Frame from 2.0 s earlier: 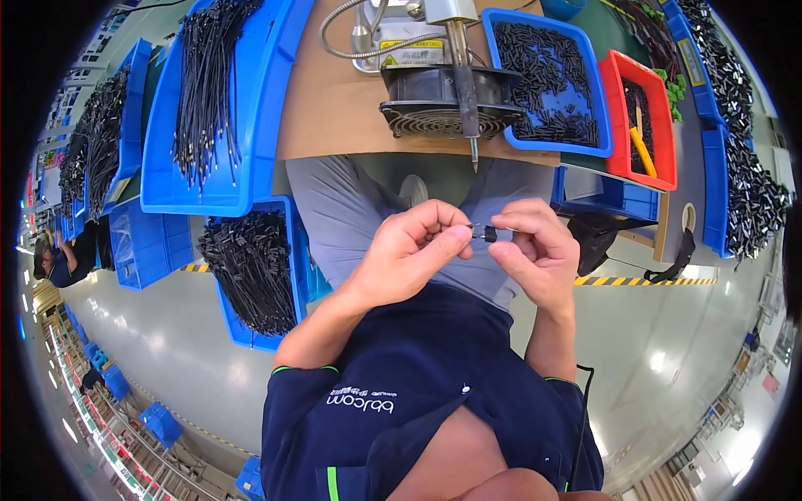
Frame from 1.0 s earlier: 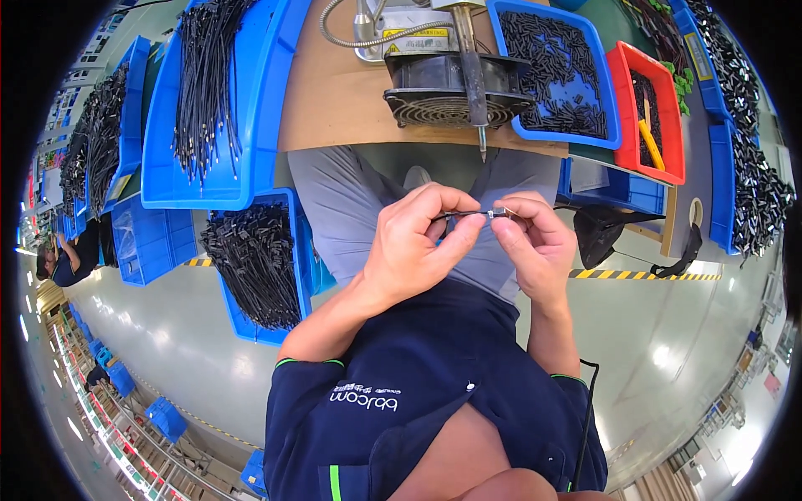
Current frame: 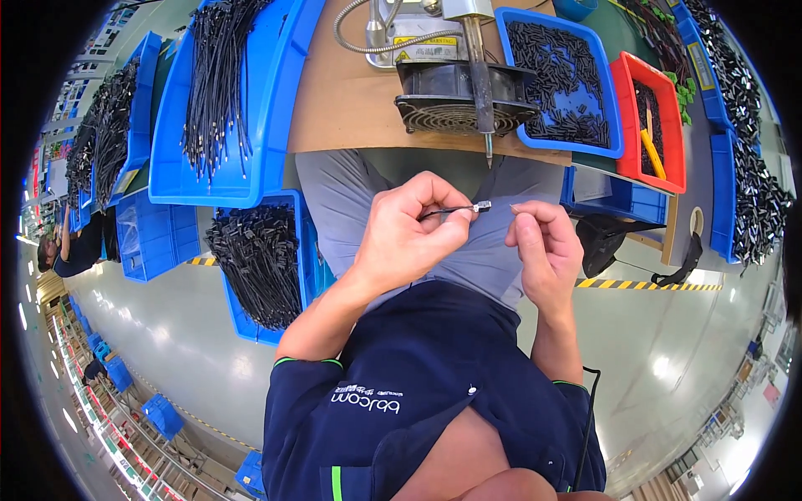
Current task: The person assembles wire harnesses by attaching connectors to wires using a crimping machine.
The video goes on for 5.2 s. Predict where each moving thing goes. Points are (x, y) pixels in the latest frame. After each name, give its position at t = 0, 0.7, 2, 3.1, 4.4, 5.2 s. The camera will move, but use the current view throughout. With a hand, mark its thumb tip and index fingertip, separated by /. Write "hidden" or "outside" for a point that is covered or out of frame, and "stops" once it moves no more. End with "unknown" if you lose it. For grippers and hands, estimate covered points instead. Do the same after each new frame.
black cable with connector: (454, 209) (456, 200) (460, 167) (457, 186) hidden hidden
left hand: (460, 216)/(456, 212) (464, 208)/(457, 199) (465, 175)/(454, 165) (461, 192)/(454, 184) (262, 241)/(261, 241) (208, 90)/(208, 85)
right hand: (513, 226)/(513, 209) (489, 220)/(496, 217) (492, 186)/(499, 182) (493, 207)/(501, 204) (594, 104)/(599, 104) (563, 179)/(562, 164)

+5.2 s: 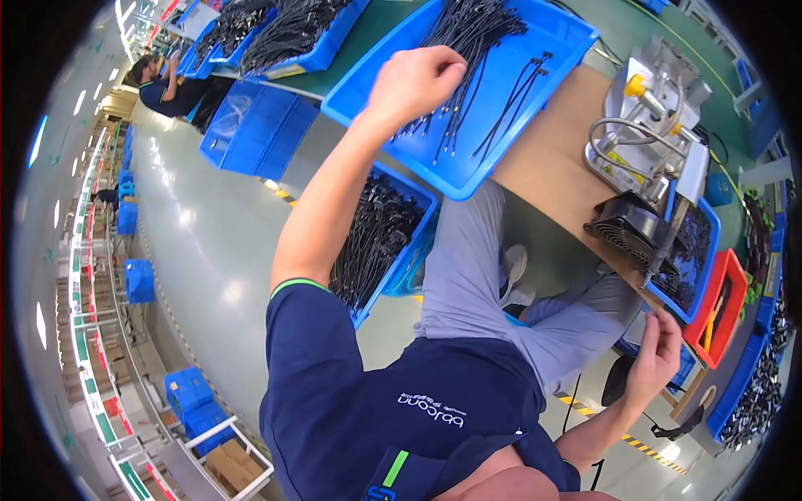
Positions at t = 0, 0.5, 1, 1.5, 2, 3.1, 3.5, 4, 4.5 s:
black cable with connector: hidden hidden (488, 59) (550, 306) (580, 329) (584, 331) (590, 333) (594, 322) (593, 319)
left hand: (459, 71)/(455, 65) (517, 66)/(504, 60) (518, 26)/(506, 29) (539, 312)/(547, 299) (569, 329)/(571, 325) (581, 337)/(582, 331) (585, 332)/(579, 331) (594, 329)/(604, 317) (599, 329)/(599, 318)
right hand: (651, 323)/(655, 313) (622, 347)/(624, 341) (610, 344)/(615, 337) (595, 346)/(607, 335) (598, 337)/(602, 323) (697, 364)/(702, 360) (636, 360)/(652, 345) (597, 341)/(609, 328) (600, 337)/(611, 323)

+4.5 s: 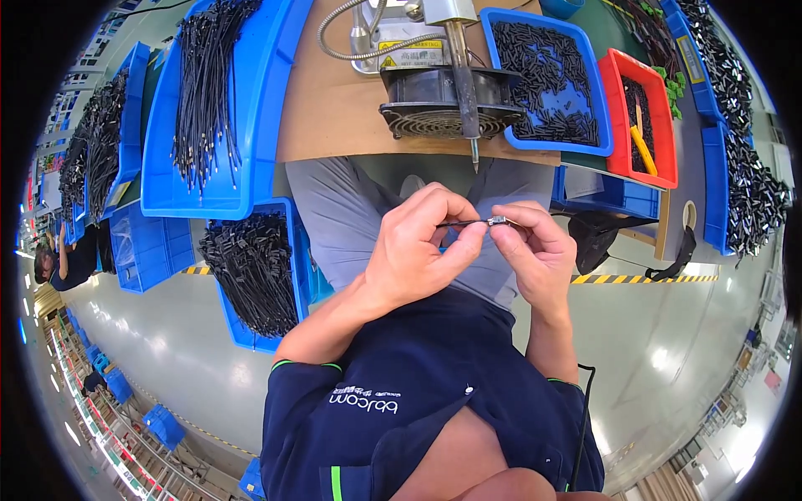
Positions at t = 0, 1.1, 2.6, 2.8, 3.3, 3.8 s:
black cable with connector: (462, 223) (449, 212) (449, 172) (449, 171) (449, 172) (446, 183)
left hand: (474, 229)/(466, 219) (459, 220)/(449, 214) (458, 181)/(445, 172) (455, 179)/(444, 170) (457, 180)/(445, 172) (457, 191)/(445, 183)
right hand: (490, 234)/(492, 211) (494, 225)/(503, 216) (480, 188)/(495, 187) (480, 187)/(493, 185) (478, 187)/(491, 184) (476, 200)/(489, 197)

